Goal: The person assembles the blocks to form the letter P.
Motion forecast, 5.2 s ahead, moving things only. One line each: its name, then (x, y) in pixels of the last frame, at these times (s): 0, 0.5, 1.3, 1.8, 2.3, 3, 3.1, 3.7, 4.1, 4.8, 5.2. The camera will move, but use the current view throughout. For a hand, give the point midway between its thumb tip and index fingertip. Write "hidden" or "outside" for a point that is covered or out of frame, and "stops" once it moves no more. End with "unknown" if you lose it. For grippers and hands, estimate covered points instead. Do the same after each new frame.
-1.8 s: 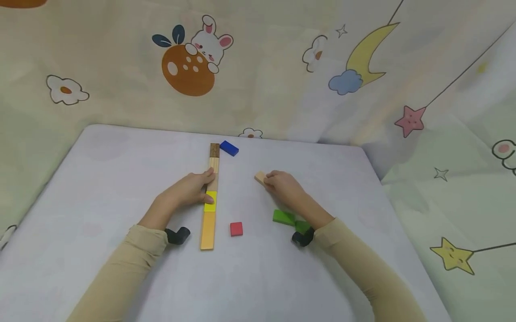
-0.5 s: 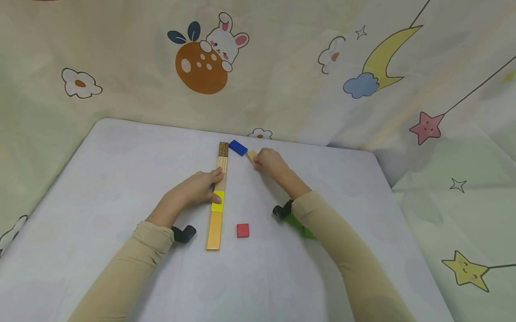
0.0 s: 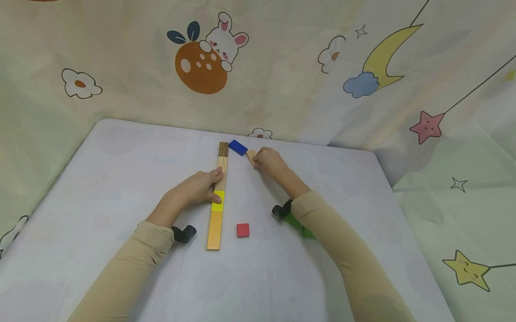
light wooden block: hidden hidden (303, 206) (301, 205) (285, 189) (268, 174) stops
right hand: (254, 162) (255, 162) (304, 197) (306, 209) (289, 193) (268, 178) (268, 178) stops

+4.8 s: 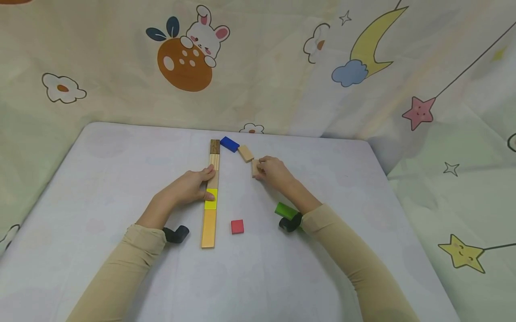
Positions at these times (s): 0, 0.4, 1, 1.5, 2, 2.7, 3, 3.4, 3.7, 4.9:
green rectangular block: (285, 211) (285, 211) (285, 211) (285, 211) (285, 211) (277, 210) (265, 203) (260, 195) (258, 191) (259, 185)
right hand: (257, 173) (256, 174) (258, 174) (259, 172) (275, 192) (280, 215) (268, 209) (260, 200) (258, 196) (260, 189)

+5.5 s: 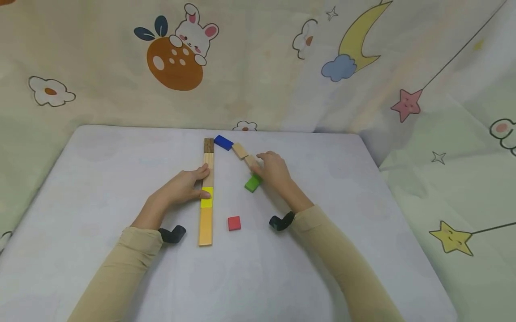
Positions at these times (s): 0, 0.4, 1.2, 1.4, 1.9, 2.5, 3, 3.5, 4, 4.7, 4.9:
right hand: (255, 163) (253, 163) (241, 156) (242, 156) (242, 153) (243, 151) (253, 163) (252, 164) (253, 163) (253, 161) (256, 166)

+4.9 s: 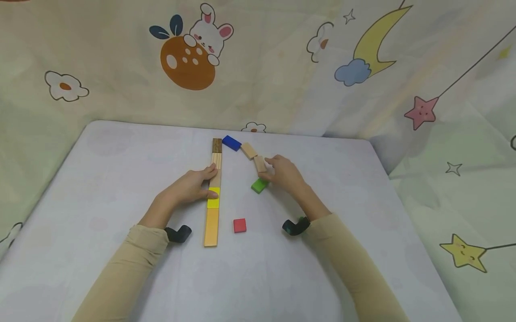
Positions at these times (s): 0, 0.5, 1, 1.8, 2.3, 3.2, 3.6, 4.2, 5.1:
green rectangular block: (310, 224) (310, 224) (310, 224) (310, 224) (314, 223) (259, 210) (241, 197) (240, 191) (240, 189)
right hand: (264, 168) (265, 186) (264, 185) (266, 184) (301, 216) (257, 211) (240, 200) (248, 194) (247, 189)

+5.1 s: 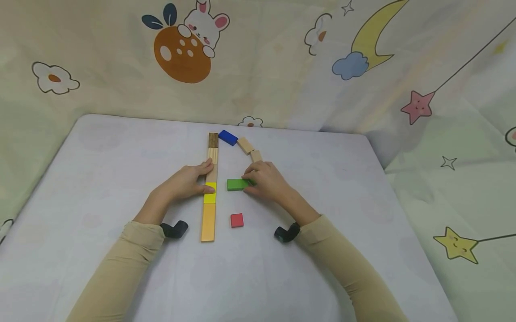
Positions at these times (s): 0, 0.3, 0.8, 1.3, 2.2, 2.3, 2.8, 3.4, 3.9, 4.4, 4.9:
right hand: (244, 185) (245, 184) (254, 181) (253, 180) (260, 172) (260, 172) (260, 173) (249, 179) (241, 185) (241, 184) (238, 211)

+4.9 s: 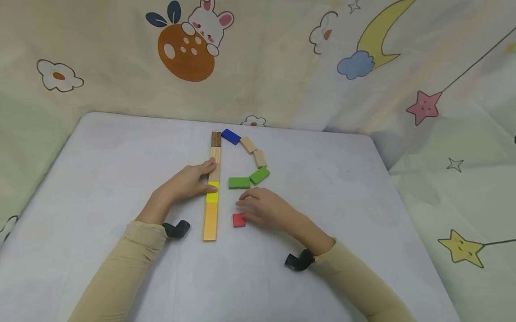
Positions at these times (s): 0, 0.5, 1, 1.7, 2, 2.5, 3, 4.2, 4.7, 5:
red square block: (239, 220) (236, 221) (228, 212) (225, 184) stops
right hand: (241, 211) (236, 224) (227, 215) (224, 185) (224, 179) (223, 177) (223, 180) (224, 183) (233, 186) (244, 180)

